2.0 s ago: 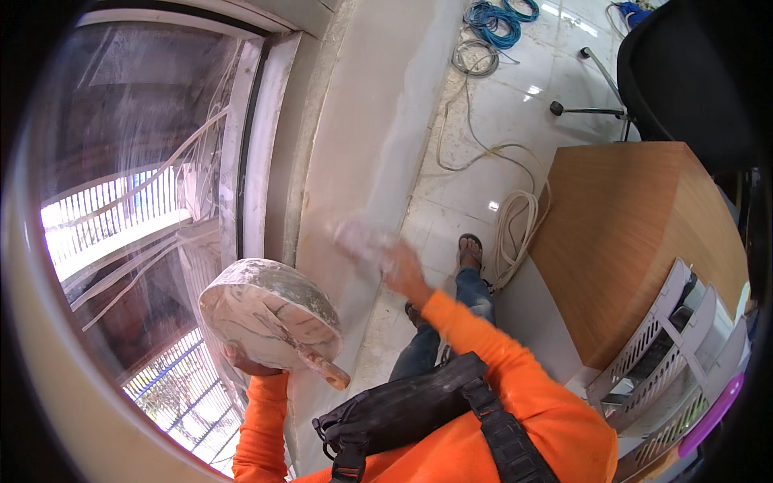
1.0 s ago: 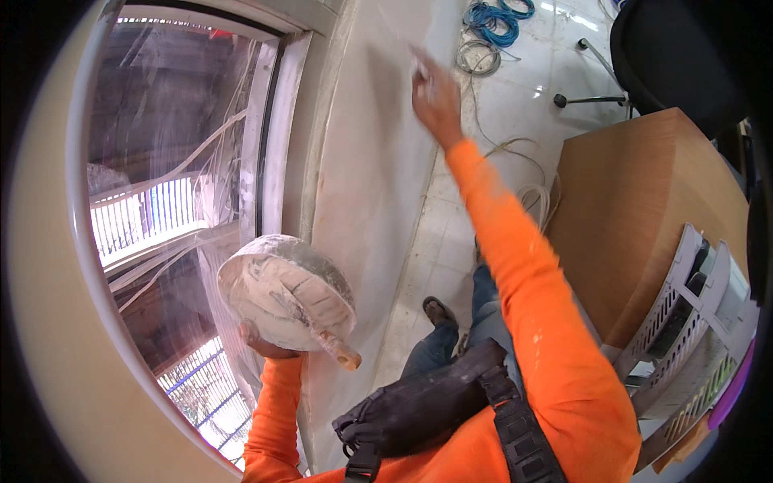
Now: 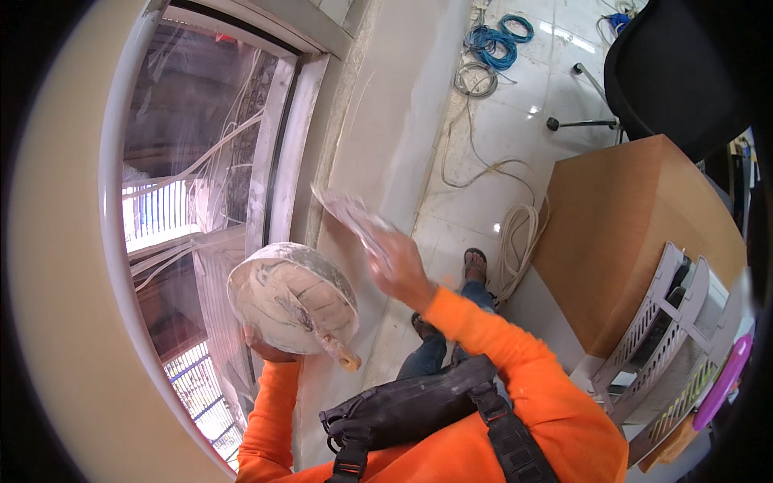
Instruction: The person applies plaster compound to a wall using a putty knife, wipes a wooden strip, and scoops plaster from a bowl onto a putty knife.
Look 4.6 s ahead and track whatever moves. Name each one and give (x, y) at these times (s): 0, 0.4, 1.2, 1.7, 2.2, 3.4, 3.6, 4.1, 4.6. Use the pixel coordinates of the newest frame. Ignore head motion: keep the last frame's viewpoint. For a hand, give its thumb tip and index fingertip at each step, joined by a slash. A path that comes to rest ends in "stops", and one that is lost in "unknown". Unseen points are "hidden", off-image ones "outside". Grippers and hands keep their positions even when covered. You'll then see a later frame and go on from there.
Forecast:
round plaster bowl: (292, 299) (291, 302) (291, 304) (294, 302) (293, 305) (296, 357) stops
wide red plastic scraper: (353, 217) (432, 92) (429, 75) (400, 176) (428, 75) (350, 315) (398, 128) (341, 322) (375, 213)
putty knife with orange handle: (327, 339) (325, 340) (324, 345) (328, 343) (327, 349) (318, 390) stops
left hand: (243, 327)/(259, 285) (241, 326)/(256, 289) (241, 331)/(258, 292) (241, 325)/(259, 288) (237, 331)/(256, 291) (246, 370)/(260, 341) (252, 375)/(266, 340) stops
right hand: (375, 236)/(354, 205) (439, 88)/(428, 87) (438, 75)/(434, 76) (421, 190)/(411, 173) (440, 88)/(436, 82) (364, 321)/(359, 303) (409, 154)/(405, 126) (363, 337)/(349, 318) (387, 236)/(384, 222)

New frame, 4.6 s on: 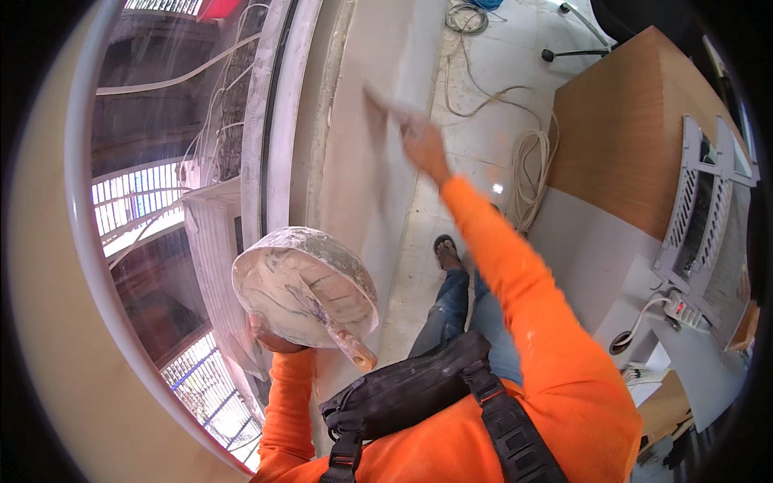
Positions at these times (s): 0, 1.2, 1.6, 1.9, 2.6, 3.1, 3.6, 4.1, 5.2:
round plaster bowl: (304, 289) (281, 316) (301, 311) (301, 309) (302, 310) (303, 310) (305, 308) (308, 310) (304, 297)
wide red plastic scraper: (389, 109) (376, 166) (388, 230) (369, 140) (366, 283) (355, 189) (393, 90) (389, 180) (416, 207)
putty knife with orange handle: (336, 330) (311, 362) (325, 352) (326, 349) (327, 350) (328, 352) (328, 348) (330, 346) (329, 330)
left hand: (251, 317)/(269, 273) (248, 342)/(255, 303) (255, 338)/(270, 300) (254, 336)/(269, 299) unknown
right hand: (404, 131)/(399, 119) (376, 202)/(370, 171) (394, 237)/(386, 237) (377, 152)/(364, 156) (371, 290)/(357, 271) (384, 212)/(366, 198) (418, 116)/(412, 96) (412, 204)/(404, 189) (439, 211)/(436, 208)

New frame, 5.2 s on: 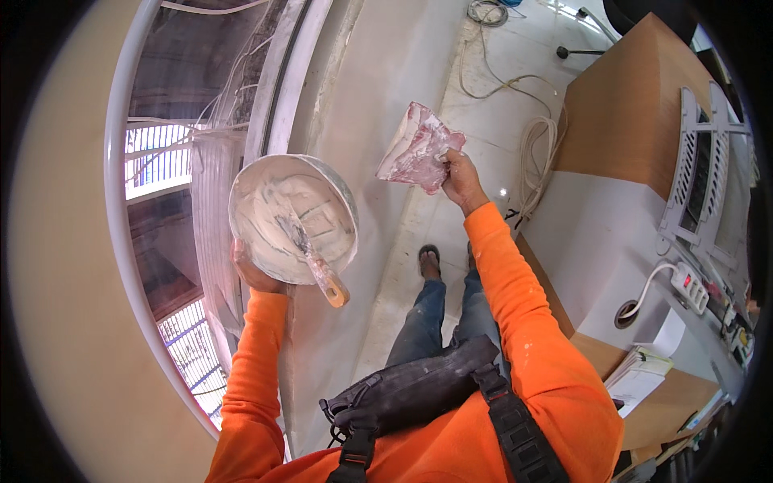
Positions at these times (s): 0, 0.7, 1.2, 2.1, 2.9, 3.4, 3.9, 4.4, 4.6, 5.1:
round plaster bowl: (294, 220) (293, 226) (290, 224) (290, 229) (308, 210) (327, 369) (348, 408) (369, 437) (376, 440) (421, 448)
wide red plastic scraper: (419, 150) (368, 121) (417, 93) (378, 191) (387, 230) (460, 251) (353, 325) (353, 331) (350, 331) (331, 374)
putty knife with orange handle: (313, 260) (311, 265) (308, 265) (313, 271) (329, 248) (376, 337) (371, 373) (384, 402) (387, 404) (426, 413)
left hand: (236, 241)/(252, 212) (234, 245)/(258, 213) (233, 245)/(250, 216) (234, 244)/(253, 212) (248, 231)/(266, 204) (320, 347)/(339, 338) (380, 397)/(380, 394) (394, 425)/(404, 419) (403, 424)/(413, 417) (447, 426)/(456, 415)
right hand: (441, 157)/(438, 152) (394, 145)/(378, 125) (421, 111)/(419, 93) (397, 199)/(384, 187) (397, 232)/(384, 224) (470, 244)/(462, 230) (355, 325)/(352, 319) (351, 331)/(352, 323) (343, 330)/(346, 323) (327, 373)/(330, 368)

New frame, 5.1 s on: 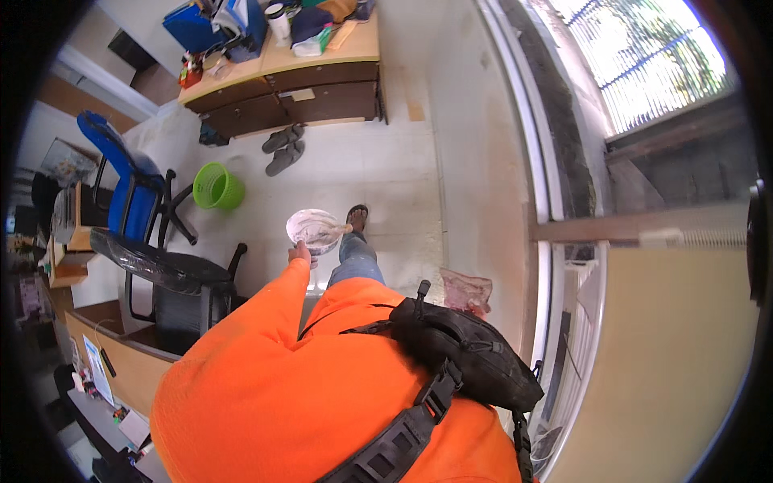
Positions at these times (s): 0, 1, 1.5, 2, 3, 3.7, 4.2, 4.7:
round plaster bowl: (314, 232) (351, 159) (385, 190) (394, 192) stops
wide red plastic scraper: (466, 292) (435, 213) (418, 206) (426, 198) (384, 240) (393, 246) (373, 266) (372, 261)
putty knife with orange handle: (333, 231) (357, 177) (375, 195) hidden hidden hidden hidden hidden
flat wooden strip: (413, 97) (413, 97) (413, 97) (413, 97) (414, 101) (404, 171) (391, 231) (391, 234)
left hand: (302, 240)/(301, 249) (332, 160)/(331, 163) (381, 183)/(382, 177) (423, 113)/(407, 106) (419, 119)/(413, 113) (403, 179)/(400, 187) (385, 232)/(391, 239) (384, 237)/(392, 241)
right hand: (472, 304)/(469, 300) (437, 219)/(433, 220) (415, 210)/(414, 211) (428, 204)/(431, 204) (377, 246)/(381, 247) (380, 245)/(384, 248) (363, 260)/(366, 265) (365, 253)/(368, 257)

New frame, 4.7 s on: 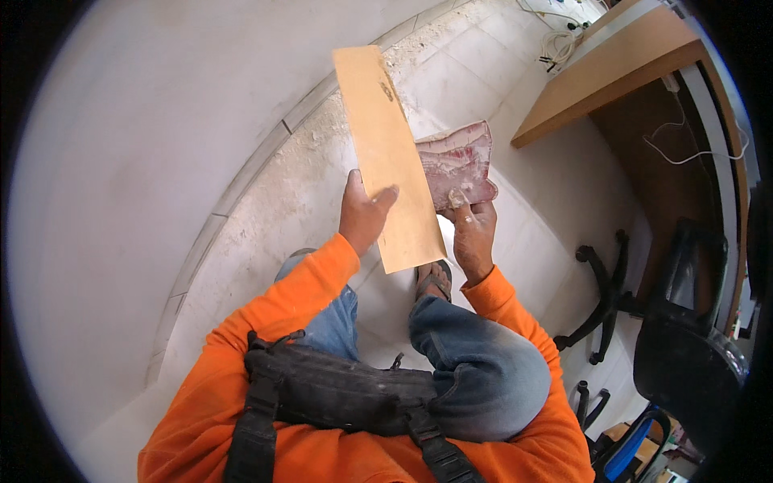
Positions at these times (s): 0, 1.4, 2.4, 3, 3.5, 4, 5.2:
wide red plastic scraper: (458, 167) (447, 175) (458, 196) (456, 202) (439, 226) (479, 229) (445, 238)
flat wooden strip: (389, 161) (368, 161) (364, 166) (370, 158) (371, 156) (386, 162) (400, 147)
left hand: (390, 192)/(381, 176) (382, 181)/(377, 169) (376, 180)/(374, 169) (385, 177)/(377, 166) (386, 176)/(379, 163) (386, 177)/(389, 172) (404, 184)/(397, 174)
right hand: (460, 191)/(456, 181) (457, 200)/(455, 189) (478, 212)/(472, 209) (469, 226)/(461, 224) (447, 239)/(436, 235) (497, 226)/(488, 214) (448, 202)/(428, 201)

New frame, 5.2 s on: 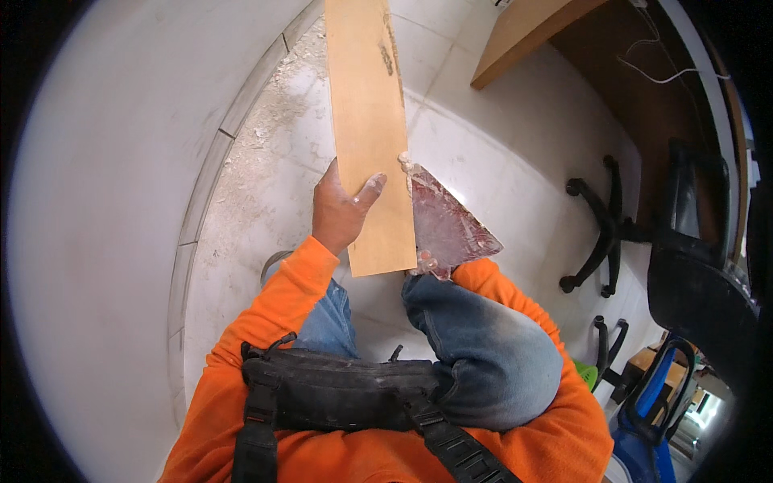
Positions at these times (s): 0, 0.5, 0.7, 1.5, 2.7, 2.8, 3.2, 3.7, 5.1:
round plaster bowl: (281, 264) (281, 264) (281, 264) (281, 264) (281, 264) (281, 264) (335, 226) (337, 224) (324, 229)
wide red plastic scraper: (446, 227) (446, 247) (449, 243) (472, 166) (250, 165) (265, 157) (285, 156) (311, 148) (291, 149)
putty knife with orange handle: hidden hidden hidden hidden (368, 223) (364, 234) (335, 229) (341, 241) (326, 216)
flat wooden strip: (371, 135) (432, 146) (427, 146) (269, 133) stops
left hand: (382, 174)/(370, 162) (421, 199)/(406, 176) (424, 202)/(410, 179) (321, 146)/(305, 129) (261, 191)/(269, 190) (266, 190)/(274, 190) (290, 186)/(291, 184) (328, 203)/(306, 185) (301, 171)/(317, 178)
right hand: (441, 181)/(415, 186) (436, 187)/(413, 188) (435, 190)/(412, 191) (511, 167)/(508, 163) (399, 229)/(392, 213) (389, 247)/(388, 233) (340, 237)/(353, 227) (336, 245)/(343, 236) (334, 210)/(344, 213)

